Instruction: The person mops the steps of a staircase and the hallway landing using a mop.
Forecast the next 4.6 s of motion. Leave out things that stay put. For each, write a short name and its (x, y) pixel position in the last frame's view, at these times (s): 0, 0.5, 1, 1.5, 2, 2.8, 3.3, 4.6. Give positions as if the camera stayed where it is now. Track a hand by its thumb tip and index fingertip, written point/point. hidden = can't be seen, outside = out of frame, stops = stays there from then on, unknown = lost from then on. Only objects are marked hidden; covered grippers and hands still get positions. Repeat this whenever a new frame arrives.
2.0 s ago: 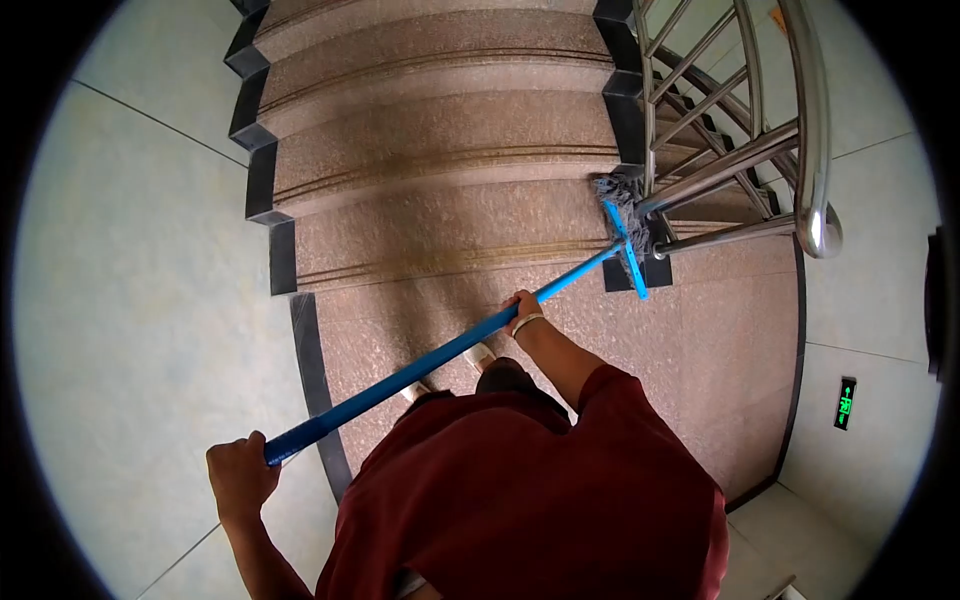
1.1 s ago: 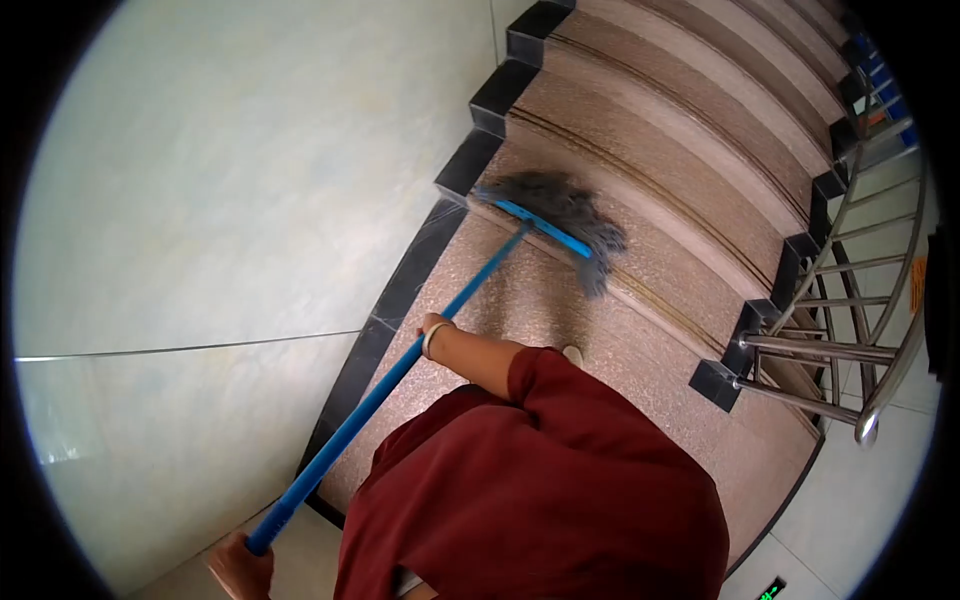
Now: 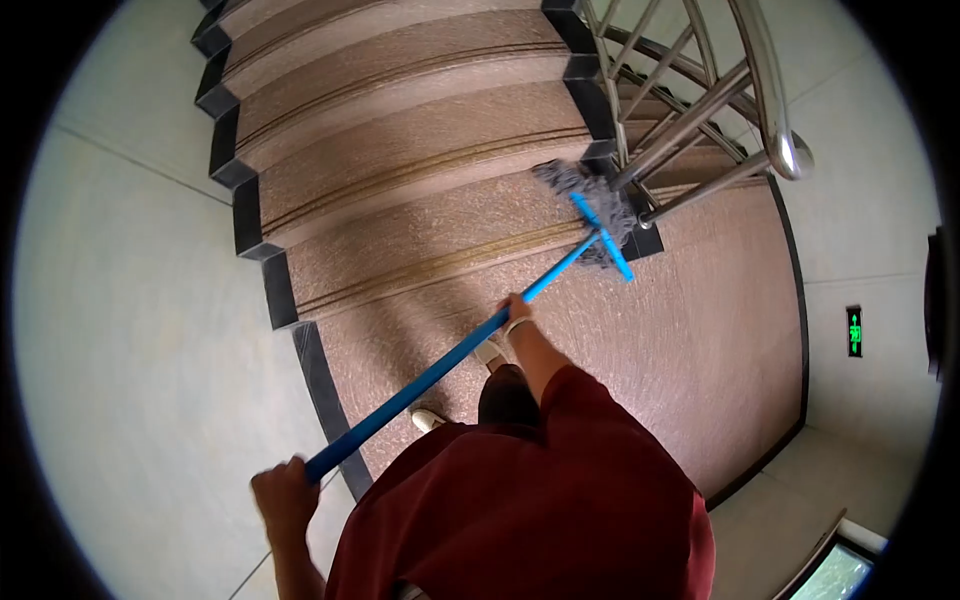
blue-handled mop with gray strings: (543, 282) (567, 266) (532, 375) (439, 549) (415, 556) (305, 505) (426, 494) (543, 525)
left hand: (305, 475)/(299, 479) (333, 453)/(326, 460) (392, 582)/(389, 589) outside outside outside outside/(344, 599) outside
right hand: (512, 292)/(505, 300) (530, 282)/(535, 289) (522, 353)/(527, 359) (448, 525)/(453, 531) (458, 564)/(463, 557) (326, 512)/(328, 510) (434, 466)/(437, 468) (503, 517)/(504, 516)

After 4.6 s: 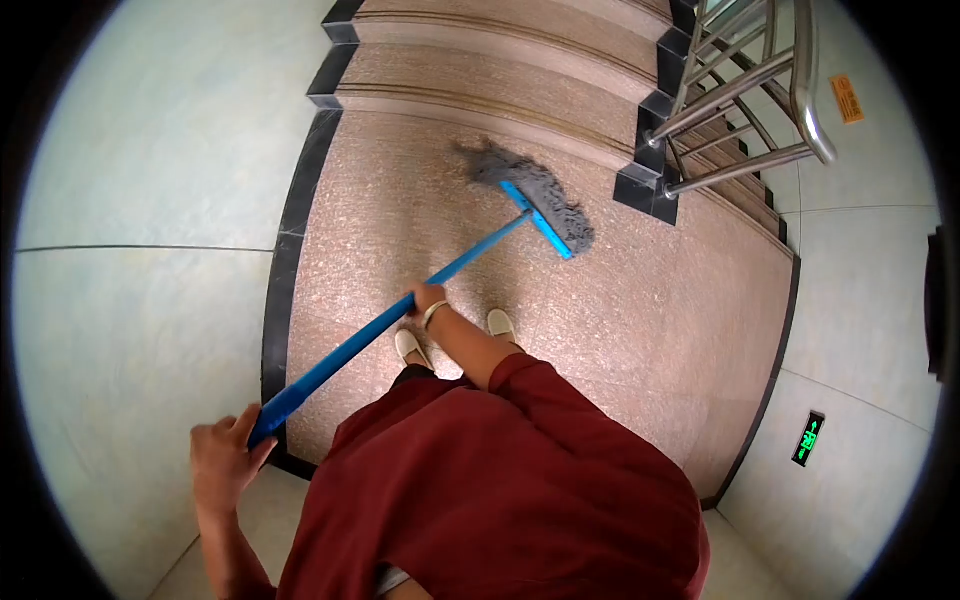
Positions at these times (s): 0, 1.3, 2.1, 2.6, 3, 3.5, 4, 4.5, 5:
blue-handled mop with gray strings: (454, 267) (533, 393) (413, 500) (335, 424) (341, 417) (442, 516) (487, 557) (392, 525) (313, 512)
left hand: (266, 444)/(252, 410) (425, 560)/(413, 555) outside (417, 563)/(400, 562) (420, 518)/(396, 518) outside outside outside (403, 599)/outside
right hand: (408, 284)/(409, 288) (506, 369)/(508, 372) (440, 534)/(443, 533) (359, 459)/(365, 458) (365, 442)/(370, 442) (463, 499)/(470, 505) (531, 556)/(532, 554) (432, 524)/(435, 523) (335, 481)/(339, 483)

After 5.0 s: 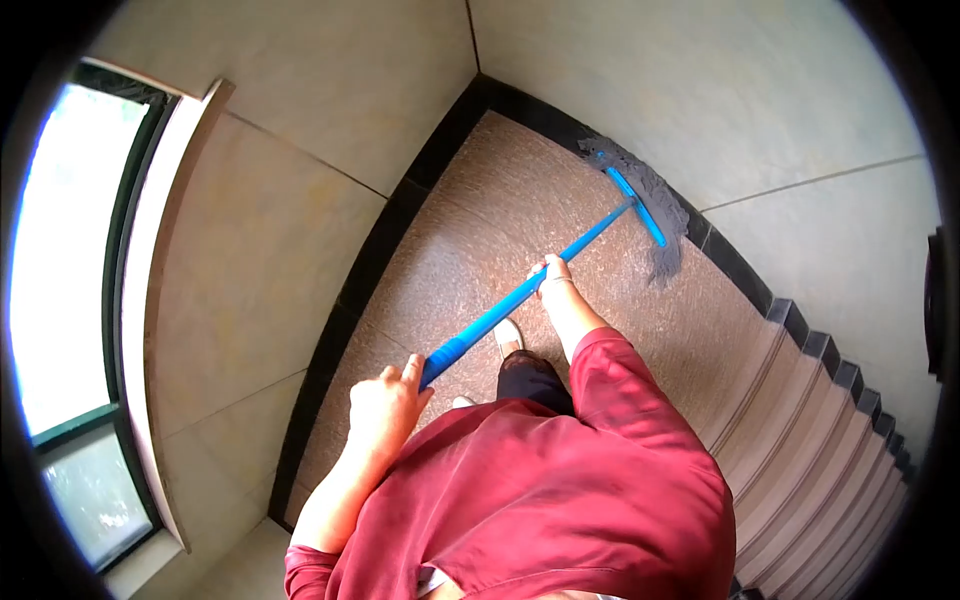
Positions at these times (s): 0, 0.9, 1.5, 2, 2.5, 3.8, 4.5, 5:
blue-handled mop with gray strings: (571, 250) (388, 337) (295, 436) (299, 353) (359, 203) (299, 459) (539, 452) (645, 511)
left hand: (427, 393)/(414, 362) (309, 528)/(288, 503) (259, 591)/(248, 578) (235, 510)/(223, 493) (306, 306)/(295, 289) (228, 578)/(215, 564) (372, 566)/(364, 556) (549, 554)/(564, 545)
right hand: (547, 253)/(546, 261) (387, 357)/(389, 360) (307, 468)/(307, 473) (303, 383)/(306, 383) (369, 228)/(366, 236) (287, 462)/(288, 462) (492, 406)/(493, 408) (628, 472)/(625, 476)

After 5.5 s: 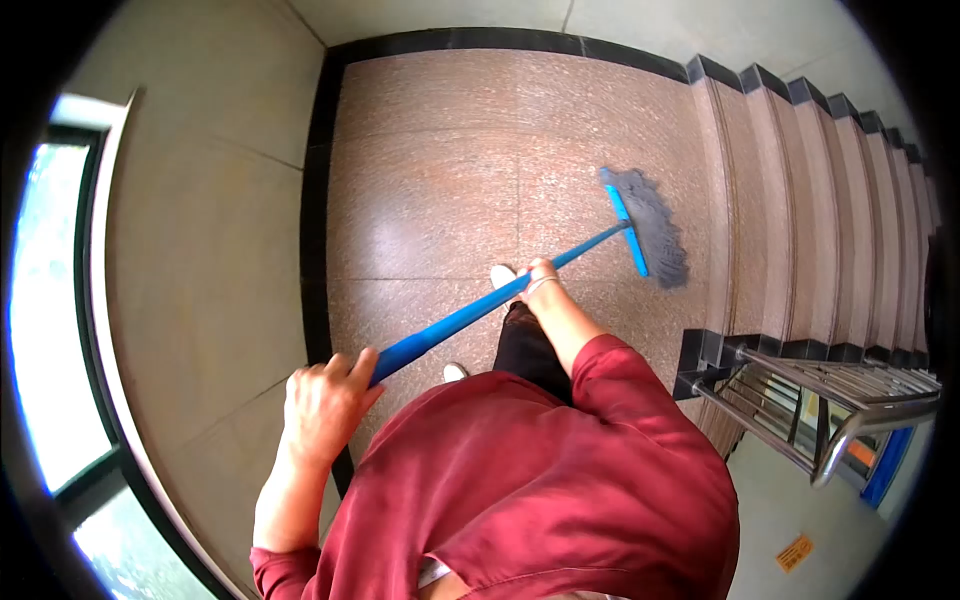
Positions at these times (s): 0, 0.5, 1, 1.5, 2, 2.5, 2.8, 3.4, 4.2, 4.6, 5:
blue-handled mop with gray strings: (567, 256) (354, 388) (433, 399) (702, 395) (738, 401) (623, 452) (492, 504) (486, 539) (696, 525) (655, 536) (551, 581)
left hand: (376, 390)/(366, 362) (319, 599)/(295, 586) outside/(309, 599) (609, 536)/(630, 516) (676, 492)/(700, 471) (490, 597)/(494, 586) outside outside outside outside outside
right hand: (528, 261)/(527, 263) (342, 405)/(344, 406) (380, 408)/(381, 409) (634, 362)/(633, 366) (689, 369)/(686, 371) (568, 421)/(567, 422) (452, 489)/(451, 488) (430, 533)/(432, 531) (664, 490)/(660, 489) (626, 506)/(626, 511) (517, 558)/(517, 556)

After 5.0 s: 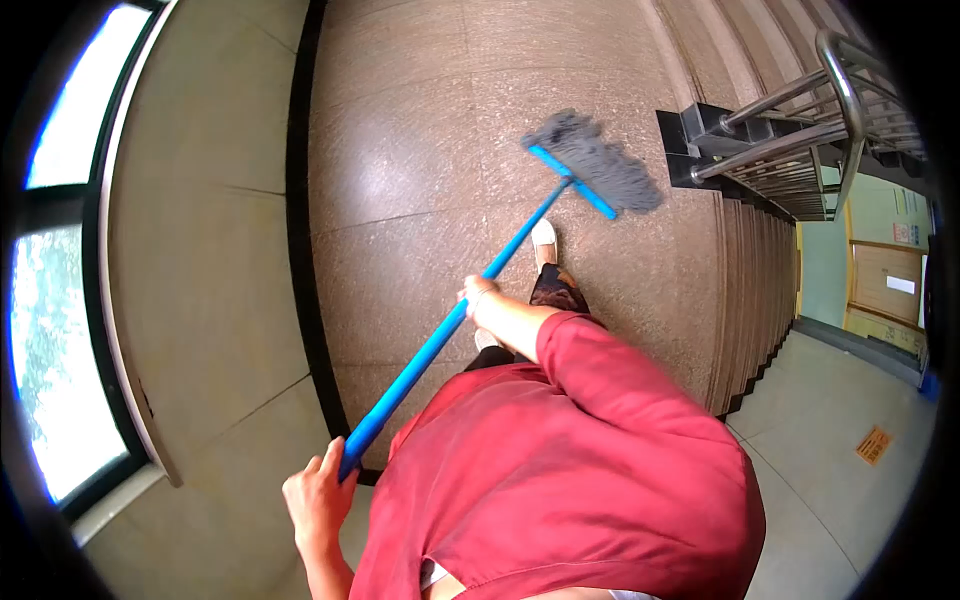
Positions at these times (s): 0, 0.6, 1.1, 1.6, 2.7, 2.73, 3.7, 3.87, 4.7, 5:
blue-handled mop with gray strings: (509, 250) (488, 328) (725, 297) (735, 317) (406, 503) (404, 499) (248, 325) (238, 304) (206, 216) (220, 140)
left hand: (352, 474)/(337, 444) (361, 594)/(339, 578) (639, 436)/(657, 401) (654, 428)/(659, 397) outside outside (238, 516)/(222, 509) (221, 493)/(209, 484) (162, 338)/(165, 337) (163, 246)/(164, 244)
right hand: (468, 280)/(470, 282) (416, 365)/(418, 367) (654, 283)/(656, 286) (685, 304)/(688, 309) (432, 512)/(435, 509) (432, 511)/(435, 507) (280, 370)/(284, 370) (270, 349)/(274, 349) (227, 258)/(235, 257) (227, 186)/(237, 180)

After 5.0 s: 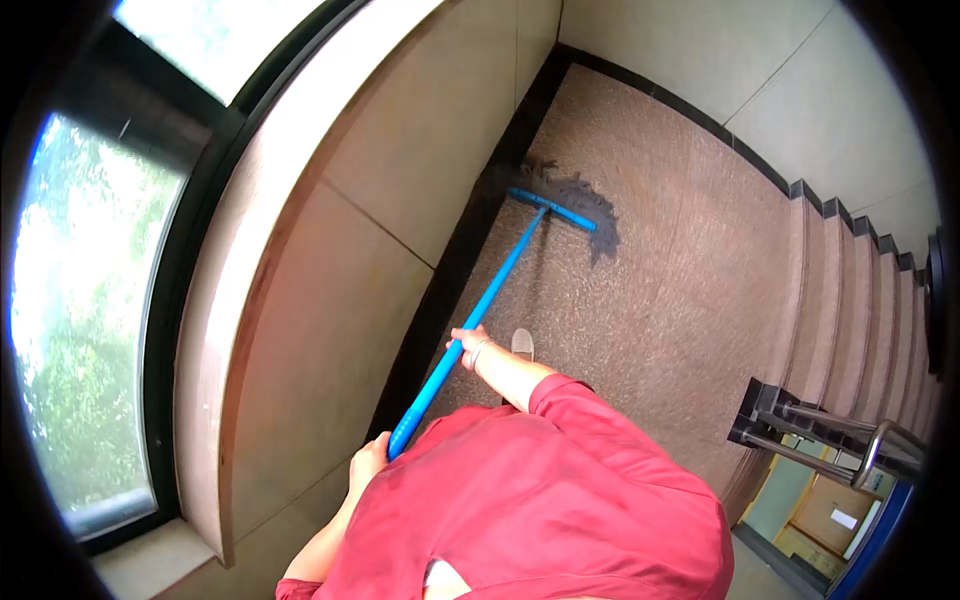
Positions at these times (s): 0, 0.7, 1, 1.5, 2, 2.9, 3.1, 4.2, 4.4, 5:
blue-handled mop with gray strings: (490, 292) (545, 242) (510, 368) (449, 490) (554, 420) (498, 537) (470, 572) outside outside outside
left hand: (401, 458)/(390, 440) (471, 374)/(465, 338) (393, 545)/(387, 518) outside (463, 589)/(451, 578) outside outside outside outside outside
right hand: (451, 332)/(462, 327) (501, 279)/(516, 274) (468, 381)/(480, 376) (399, 503)/(399, 503) (498, 444)/(501, 444) (466, 527)/(467, 529) (440, 561)/(443, 563) (653, 579)/(651, 581) (663, 580)/(663, 582) outside

